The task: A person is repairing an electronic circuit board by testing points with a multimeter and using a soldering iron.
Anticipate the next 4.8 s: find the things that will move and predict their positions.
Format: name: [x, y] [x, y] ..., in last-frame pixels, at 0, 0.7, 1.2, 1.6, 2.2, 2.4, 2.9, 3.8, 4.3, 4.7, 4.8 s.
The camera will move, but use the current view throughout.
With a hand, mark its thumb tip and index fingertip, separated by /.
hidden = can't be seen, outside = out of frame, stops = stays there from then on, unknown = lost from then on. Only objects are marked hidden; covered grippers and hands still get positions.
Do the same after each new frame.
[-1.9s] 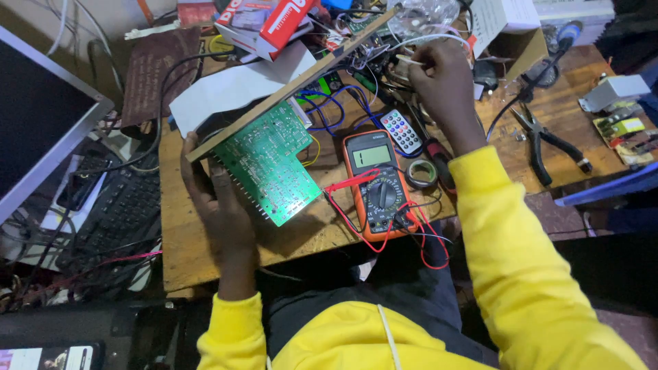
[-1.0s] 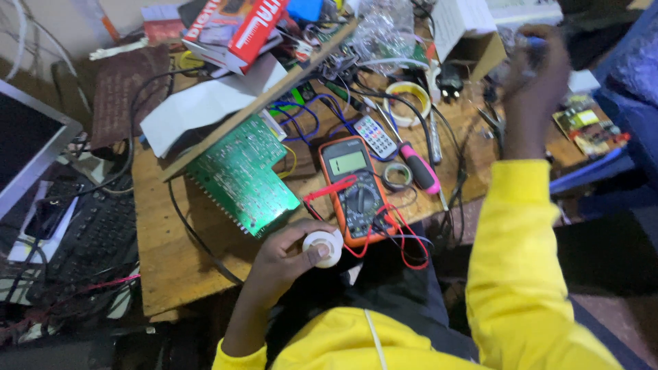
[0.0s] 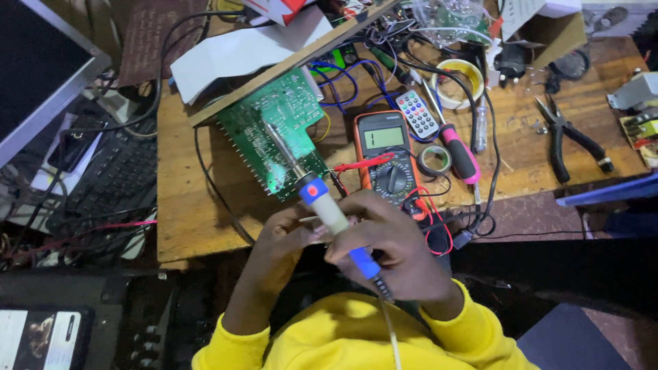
blue and grey soldering iron: [321, 202] [346, 195] [391, 144] [365, 160] [365, 158] [363, 160] [360, 163] [412, 129] [374, 171] stops
white spool of solder wire: [313, 225] [327, 259] [228, 179] [240, 183] [245, 185] [245, 185] [245, 186] [245, 203] [231, 197] [252, 203] [253, 202]
left hand: [321, 231]/[333, 214] [341, 252]/[349, 241] [249, 159]/[251, 158] [255, 159]/[258, 159] [258, 161]/[260, 158] [256, 160]/[260, 159] [259, 159]/[262, 159] [249, 181]/[243, 175] [251, 176]/[255, 170] [264, 170]/[269, 167] [265, 170]/[270, 168]
right hand: [336, 254]/[330, 256] [360, 235]/[378, 243] [431, 163]/[432, 155] [411, 164]/[391, 150] [405, 164]/[388, 148] [402, 164]/[386, 150] [396, 173]/[382, 159] [443, 154]/[441, 147] [409, 183]/[398, 176] stops

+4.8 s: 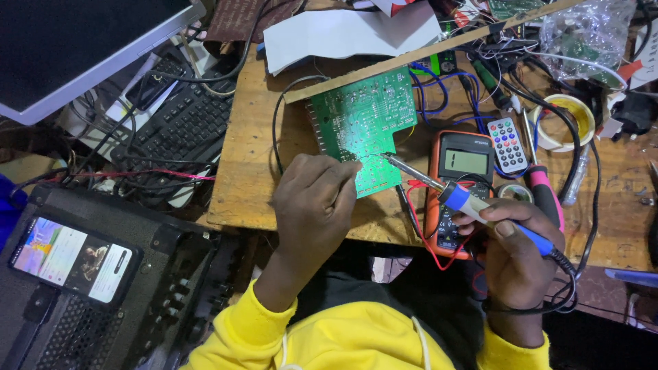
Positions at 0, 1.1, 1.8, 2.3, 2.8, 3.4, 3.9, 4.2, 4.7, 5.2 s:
blue and grey soldering iron: [465, 202] [465, 203] [463, 206] [462, 207] [465, 203] [465, 200] [465, 200] [465, 202] [485, 198] [442, 219]
white spool of solder wire: [331, 199] [335, 197] [336, 197] [336, 194] [344, 181] [344, 181] [345, 181] [341, 184] [300, 208] [308, 219]
left hand: [353, 169]/[359, 169] [356, 167]/[361, 162] [356, 170]/[364, 164] [356, 167]/[363, 164] [357, 160]/[367, 158] [357, 159]/[367, 158] [357, 159]/[368, 156] [356, 160]/[368, 157] [314, 197]/[318, 196] [325, 216]/[333, 219]
right hand: [498, 227]/[486, 213] [494, 228]/[483, 218] [492, 235]/[478, 225] [489, 236]/[478, 228] [493, 232]/[480, 224] [497, 224]/[483, 215] [495, 226]/[482, 220] [492, 232]/[479, 222] [518, 227]/[504, 216] [471, 245]/[461, 211]

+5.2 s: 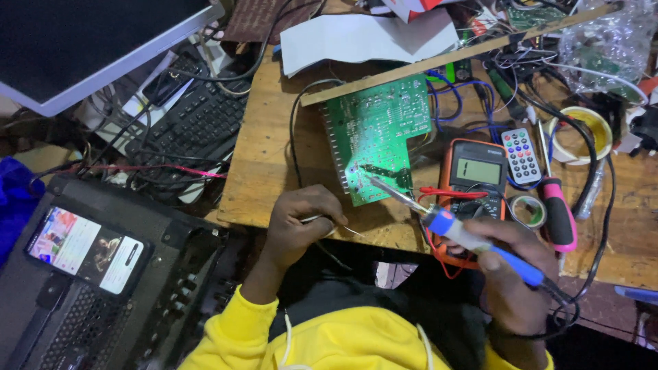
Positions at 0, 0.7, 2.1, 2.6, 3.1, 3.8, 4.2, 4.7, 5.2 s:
blue and grey soldering iron: [452, 229] [439, 207] [445, 213] [452, 214] [447, 217] [446, 219] [451, 220] [439, 220] [439, 220]
right hand: [481, 257]/[472, 222] [466, 241]/[455, 200] [476, 236]/[459, 208] [485, 236]/[470, 208] [479, 239]/[464, 211] [472, 242]/[462, 222] [483, 244]/[469, 216] [469, 243]/[457, 218] [469, 243]/[456, 218]

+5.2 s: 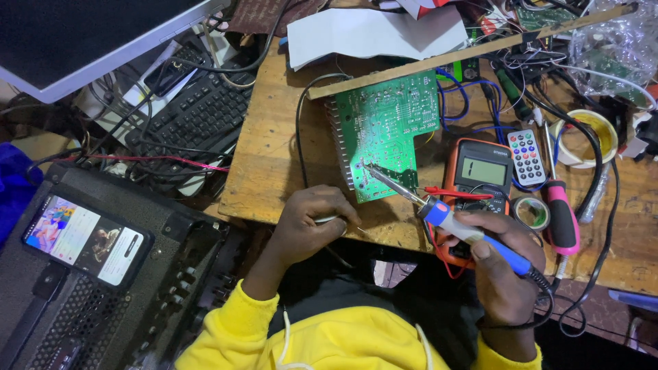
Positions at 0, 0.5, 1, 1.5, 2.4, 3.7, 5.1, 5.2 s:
right hand: [478, 243]/[464, 217] [473, 243]/[463, 222] [473, 241]/[465, 221] [468, 248]/[458, 231] [470, 246]/[461, 228] [488, 247]/[476, 228] stops

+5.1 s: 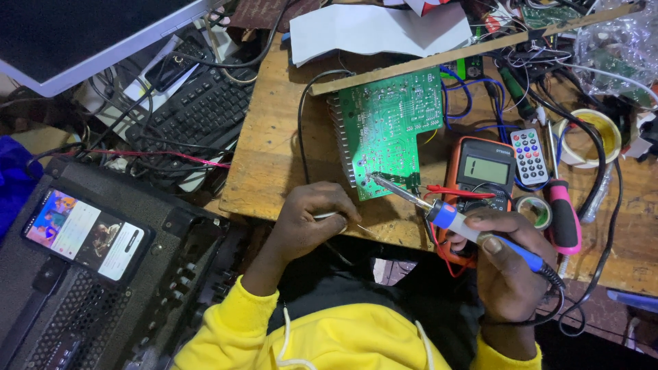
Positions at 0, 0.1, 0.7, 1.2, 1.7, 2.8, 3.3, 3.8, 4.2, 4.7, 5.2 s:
blue and grey soldering iron: [454, 221] [454, 221] [466, 230] [472, 227] [474, 228] [466, 230] [467, 230] [466, 230] [466, 230] [467, 232] [511, 218]
right hand: [489, 244]/[477, 223] [487, 242]/[476, 222] [504, 253]/[487, 233] [507, 246]/[492, 231] [512, 248]/[495, 232] [502, 248]/[487, 231] [503, 249]/[486, 230] [502, 249]/[486, 232] [501, 247]/[486, 232] [501, 248]/[487, 235] [554, 239]/[530, 218]

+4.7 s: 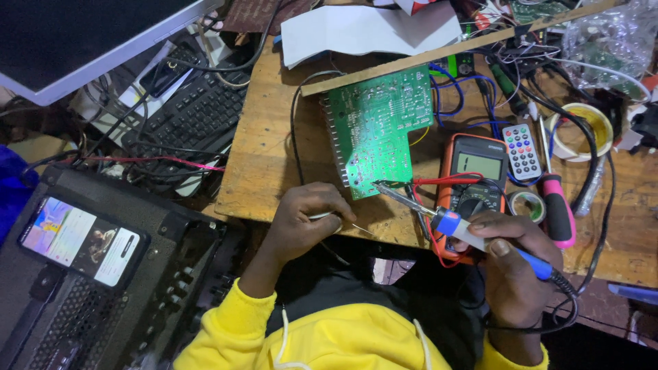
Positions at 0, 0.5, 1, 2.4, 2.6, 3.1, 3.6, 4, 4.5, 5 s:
blue and grey soldering iron: [459, 229] [501, 214] [488, 208] [490, 206] [490, 206] [490, 207] [487, 210] [487, 211] [483, 211] [488, 206]
white spool of solder wire: [323, 219] [325, 220] [325, 218] hidden hidden hidden [347, 185] [317, 193] stops
left hand: [342, 217]/[351, 222] [340, 218]/[353, 223] [343, 217]/[353, 222] [381, 165]/[397, 153] [380, 165]/[395, 155] [382, 167]/[398, 155] [356, 172]/[375, 165] [332, 181]/[334, 173] [337, 184]/[336, 175] [338, 184]/[336, 174]
right hand: [491, 244]/[478, 231] [543, 234]/[520, 213] [528, 229]/[504, 207] [525, 222]/[505, 203] [526, 224]/[504, 202] [524, 225]/[504, 204] [513, 232]/[501, 213] [520, 235]/[504, 216] [512, 237]/[499, 219] [523, 232]/[505, 213]

